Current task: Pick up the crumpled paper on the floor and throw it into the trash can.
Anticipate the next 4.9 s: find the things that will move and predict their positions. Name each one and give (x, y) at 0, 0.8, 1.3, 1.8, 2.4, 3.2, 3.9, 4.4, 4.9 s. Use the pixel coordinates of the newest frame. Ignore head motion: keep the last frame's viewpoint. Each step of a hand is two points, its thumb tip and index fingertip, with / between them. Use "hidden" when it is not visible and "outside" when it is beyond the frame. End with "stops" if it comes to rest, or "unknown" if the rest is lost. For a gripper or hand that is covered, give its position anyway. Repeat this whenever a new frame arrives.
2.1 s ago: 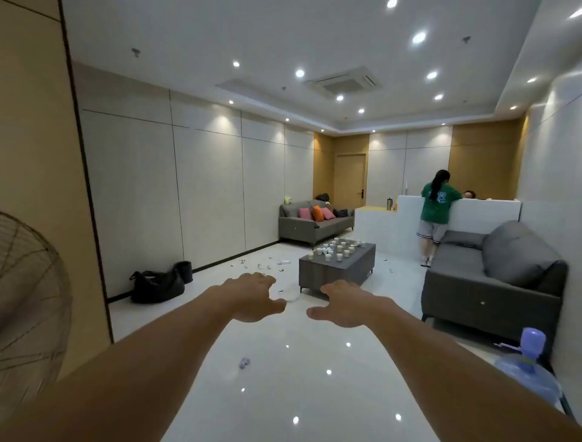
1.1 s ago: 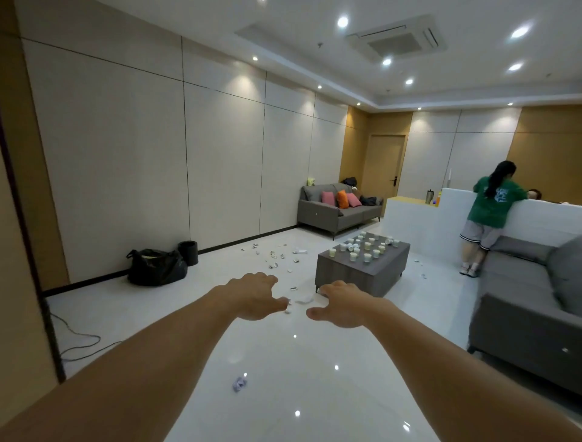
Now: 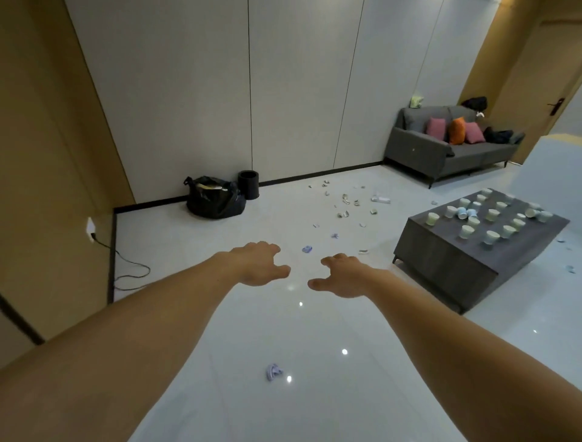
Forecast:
crumpled lavender paper ball: (274, 371) (274, 371) (274, 371) (274, 371) (272, 363) (319, 265) (337, 239) (340, 259) (335, 269)
left hand: (289, 269)/(276, 245) (289, 211)/(279, 207) (277, 257)/(269, 257) (269, 327)/(265, 327) (269, 341)/(266, 340) (323, 267)/(319, 266) (339, 238)/(338, 239) (342, 258)/(340, 259) (337, 267)/(335, 268)
right hand: (307, 282)/(323, 258) (292, 219)/(299, 214) (283, 265)/(286, 262) (270, 342)/(272, 336) (277, 360)/(277, 359) (331, 275)/(337, 270) (355, 248)/(360, 244) (350, 271)/(351, 266) (348, 275)/(346, 275)

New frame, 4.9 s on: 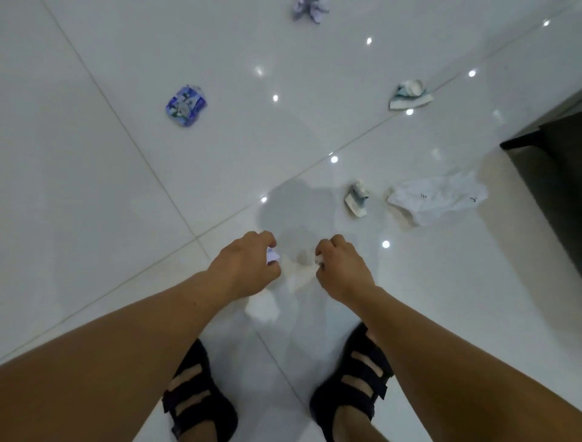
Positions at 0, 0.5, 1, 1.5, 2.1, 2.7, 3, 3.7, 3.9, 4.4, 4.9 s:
crumpled lavender paper ball: (272, 255) hidden hidden hidden hidden hidden outside hidden hidden hidden hidden
crumpled white paper wad: (319, 260) hidden hidden hidden hidden hidden outside hidden hidden hidden hidden

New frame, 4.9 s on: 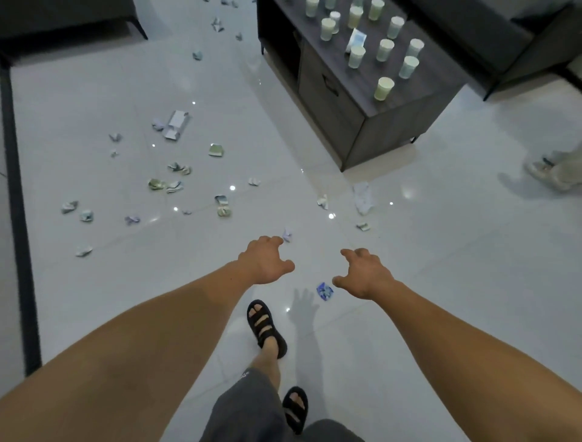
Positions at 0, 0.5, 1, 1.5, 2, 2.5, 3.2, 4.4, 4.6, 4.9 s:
crumpled blue wrapper: (325, 292) (325, 292) (325, 292) (323, 292) (339, 231) (350, 215) (338, 217) (232, 180) (175, 287) outside
small crushed paper cup: (363, 227) (363, 227) (363, 227) (363, 227) (363, 227) (363, 227) (354, 215) (247, 137) (184, 222) (59, 397)
left hand: (291, 264)/(280, 238) (325, 228)/(317, 215) (332, 258)/(324, 249) (318, 275)/(311, 269) (337, 225)/(339, 226) (349, 213)/(349, 213) (336, 215)/(337, 216) (236, 174)/(224, 177) (174, 289)/(163, 293) outside
right hand: (335, 278)/(344, 249) (349, 250)/(359, 233) (339, 276)/(342, 263) (329, 291)/(329, 290) (342, 231)/(343, 228) (376, 216)/(375, 206) (355, 214)/(352, 212) (251, 135)/(238, 135) (186, 219)/(172, 218) (60, 395)/(46, 388)

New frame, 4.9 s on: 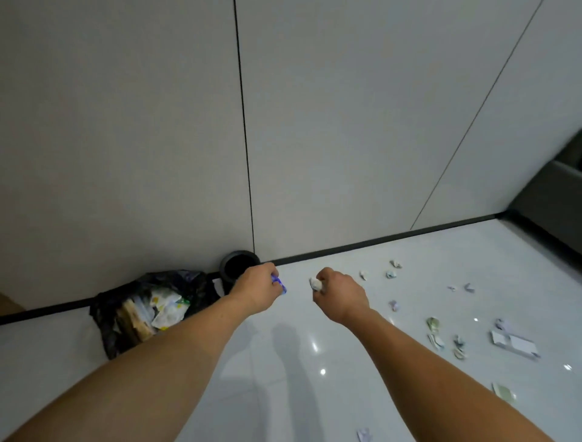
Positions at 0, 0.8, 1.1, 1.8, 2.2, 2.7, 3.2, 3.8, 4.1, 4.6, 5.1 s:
crumpled blue wrapper: (279, 283) (237, 223) (230, 222) (237, 243) hidden hidden hidden hidden hidden hidden hidden
small crushed paper cup: (316, 284) (259, 215) (248, 217) hidden hidden hidden hidden hidden hidden hidden hidden
left hand: (276, 282)/(276, 280) (236, 220)/(235, 220) (231, 222)/(230, 220) (238, 246)/(233, 244) (265, 230)/(260, 230) (313, 234)/(314, 231) (403, 349)/(409, 340) (459, 405)/(460, 393) (456, 432)/(454, 421) outside outside
right hand: (318, 285)/(320, 278) (260, 215)/(261, 215) (246, 218)/(249, 218) (249, 253)/(255, 250) (279, 240)/(288, 236) (313, 244)/(331, 244) (398, 383)/(427, 402) outside outside outside outside

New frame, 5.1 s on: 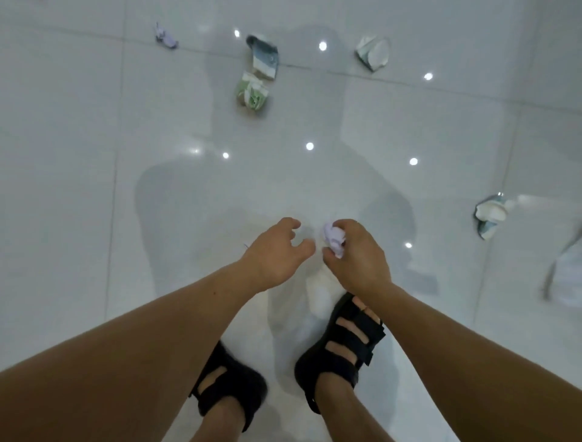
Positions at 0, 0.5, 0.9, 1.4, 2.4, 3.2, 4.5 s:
twisted lavender paper wad: (334, 239) (195, 216) (173, 233) outside hidden hidden hidden
crumpled lavender paper scrap: (246, 264) (246, 264) (246, 264) (140, 123) hidden hidden hidden
left hand: (314, 237)/(298, 220) (201, 221)/(191, 193) (179, 238)/(168, 216) outside unknown
right hand: (329, 249)/(333, 237) (232, 256)/(249, 200) (245, 267)/(244, 246) (125, 145)/(113, 66) unknown

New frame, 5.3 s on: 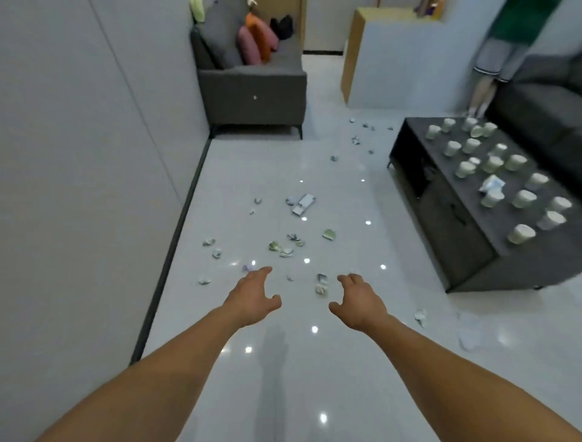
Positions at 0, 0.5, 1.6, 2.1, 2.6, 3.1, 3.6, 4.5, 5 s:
white printed tissue: (469, 331) (469, 331) (469, 331) (469, 331) (468, 301) (433, 275) (412, 292) (434, 227) (390, 246)
crushed white and blue paper cup: (420, 317) (420, 317) (420, 317) (420, 317) (420, 317) (420, 317) (423, 320) (467, 234) (416, 222)
left hand: (281, 296)/(269, 265) (448, 278)/(435, 253) (517, 273)/(508, 263) (464, 308)/(462, 299) (475, 304)/(481, 282) (440, 269)/(437, 267) (417, 289)/(417, 284) (443, 223)/(440, 222) (407, 249)/(401, 246)
right hand: (331, 301)/(340, 274) (507, 311)/(519, 293) (552, 299)/(561, 295) (475, 327)/(489, 324) (472, 293)/(476, 295) (464, 273)/(464, 268) (423, 318)/(425, 306) (473, 236)/(468, 220) (435, 228)/(411, 207)

